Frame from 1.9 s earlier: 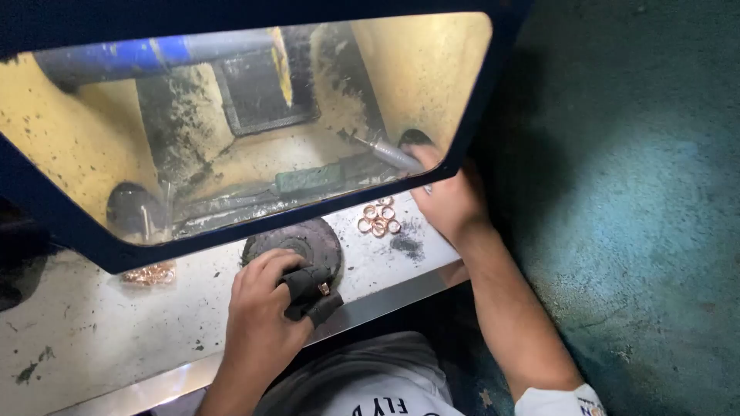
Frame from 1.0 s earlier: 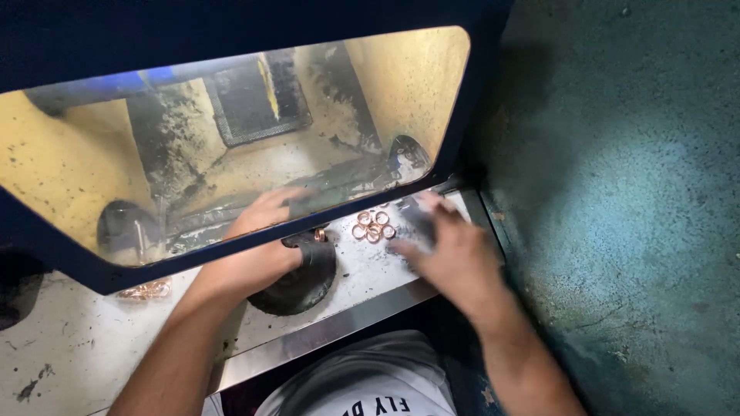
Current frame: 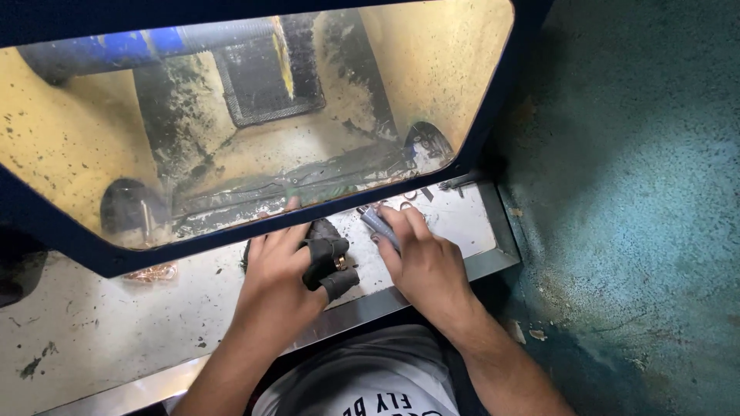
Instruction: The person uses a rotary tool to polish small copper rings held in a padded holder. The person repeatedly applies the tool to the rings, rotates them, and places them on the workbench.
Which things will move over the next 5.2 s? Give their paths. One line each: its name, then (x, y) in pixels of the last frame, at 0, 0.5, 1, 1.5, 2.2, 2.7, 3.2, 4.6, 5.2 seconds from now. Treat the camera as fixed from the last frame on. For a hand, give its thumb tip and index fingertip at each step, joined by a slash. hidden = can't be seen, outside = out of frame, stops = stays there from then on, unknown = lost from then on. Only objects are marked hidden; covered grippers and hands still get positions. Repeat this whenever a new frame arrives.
gray rotary tool handpiece: (380, 226) (372, 234) (356, 234) (384, 243) (364, 274) stops
small copper ring: (341, 262) (326, 286) stops
left hand: (340, 277)/(346, 260) (330, 301)/(305, 286) (330, 300)/(303, 295) (330, 301)/(313, 286) (306, 311)/(307, 302) stops
right hand: (382, 242)/(384, 209) (355, 272)/(371, 210) (343, 281)/(361, 209) (385, 253)/(384, 228) (352, 279)/(358, 256) (349, 279)/(352, 256) (352, 282)/(354, 256) stops

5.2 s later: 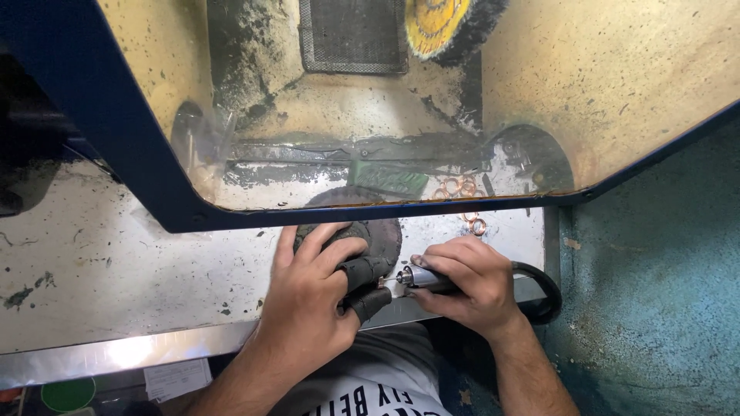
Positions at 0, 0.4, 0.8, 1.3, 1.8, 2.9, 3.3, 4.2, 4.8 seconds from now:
left hand: (353, 299)/(350, 291) (369, 295)/(357, 287) (350, 300)/(350, 292) (362, 298)/(349, 290) (369, 295)/(353, 289) (363, 296)/(340, 300) (344, 307)/(341, 300) (363, 294)/(351, 288) (368, 292)/(356, 285)

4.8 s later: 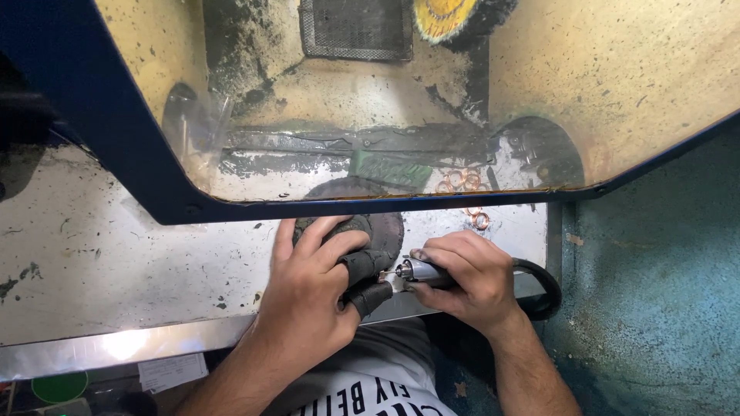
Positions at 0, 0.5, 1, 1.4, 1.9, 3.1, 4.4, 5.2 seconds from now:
gray rotary tool handpiece: (423, 272) (422, 271) (426, 274) (424, 272) (493, 259) (522, 248) (529, 247) (524, 222)
small copper ring: (383, 276) (383, 276) (383, 277) (383, 276) (381, 277) hidden hidden (285, 162)
left hand: (369, 288)/(357, 280) (358, 291)/(353, 283) (351, 293)/(341, 293) (369, 289)/(356, 280) (378, 292)/(351, 292) (291, 251)/(218, 246) (307, 282)/(263, 212) (325, 319)/(320, 243)
right hand: (412, 282)/(420, 252) (409, 281)/(419, 251) (412, 282)/(423, 253) (410, 280)/(421, 253) (464, 266)/(510, 241) (504, 256)/(527, 230) (514, 251)/(533, 232) (509, 225)/(524, 205)

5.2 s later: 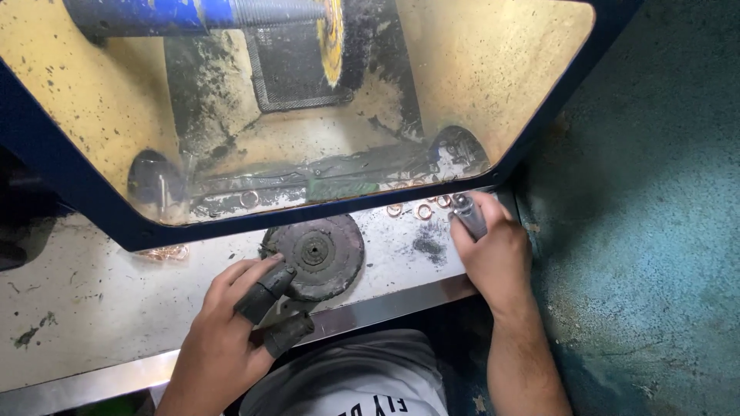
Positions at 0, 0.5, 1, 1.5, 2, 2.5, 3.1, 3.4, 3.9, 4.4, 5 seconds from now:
gray rotary tool handpiece: (469, 216) (467, 209) (373, 244) (392, 248) (392, 252) (395, 251) (391, 251) (394, 254) (398, 235) (396, 219) (401, 220)
small copper ring: hidden (282, 309) (341, 274) (346, 285) (344, 290) (346, 289) (345, 290) (345, 289) (343, 283) (357, 252) (354, 273)
left hand: (296, 328)/(283, 262) (293, 325)/(279, 267) (321, 312)/(317, 273) (352, 295)/(332, 279) (332, 302)/(325, 291) (331, 301)/(323, 295) (318, 303)/(327, 283) (320, 308)/(320, 298) (351, 294)/(335, 278) (361, 268)/(350, 232) (366, 286)/(338, 261)
right hand: (457, 221)/(466, 201) (447, 213)/(467, 209) (346, 272)/(367, 222) (358, 280)/(382, 229) (355, 284)/(380, 244) (357, 285)/(382, 240) (358, 287)/(381, 237) (359, 291)/(383, 245) (386, 244)/(402, 217) (385, 225)/(404, 208) (394, 229)/(406, 207)

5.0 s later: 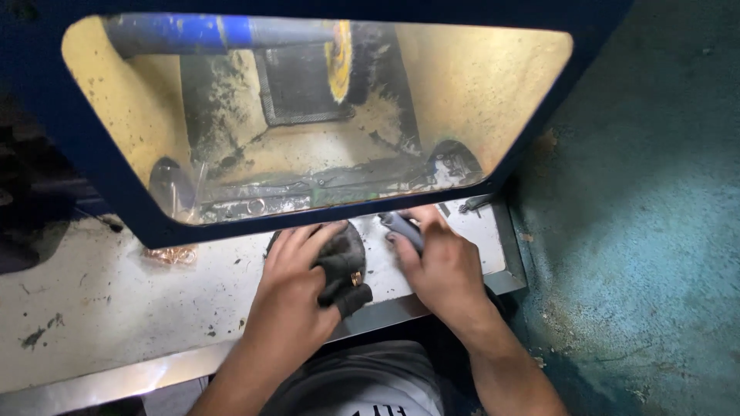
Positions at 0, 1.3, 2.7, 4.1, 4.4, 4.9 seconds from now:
gray rotary tool handpiece: (402, 229) (389, 277) stops
left hand: (370, 291)/(343, 267) (350, 292)/(344, 275) (353, 291)/(345, 277) (349, 289)/(331, 287) stops
right hand: (395, 237)/(407, 217) (373, 284)/(385, 260) stops

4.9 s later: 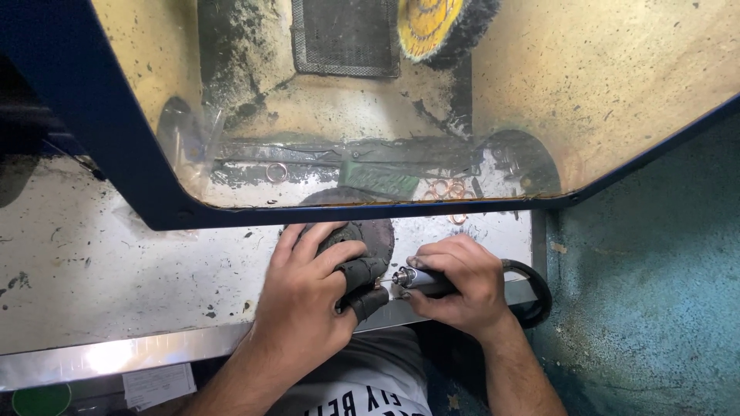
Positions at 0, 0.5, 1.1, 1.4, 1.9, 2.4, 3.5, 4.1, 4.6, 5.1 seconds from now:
left hand: (372, 292)/(359, 280) (370, 288)/(351, 285) (362, 290)/(354, 285) (348, 298)/(353, 284) (364, 292)/(360, 281) (379, 291)/(356, 284) (365, 291)/(353, 291) (358, 293)/(348, 295) (378, 292)/(365, 278) (378, 292)/(363, 280)

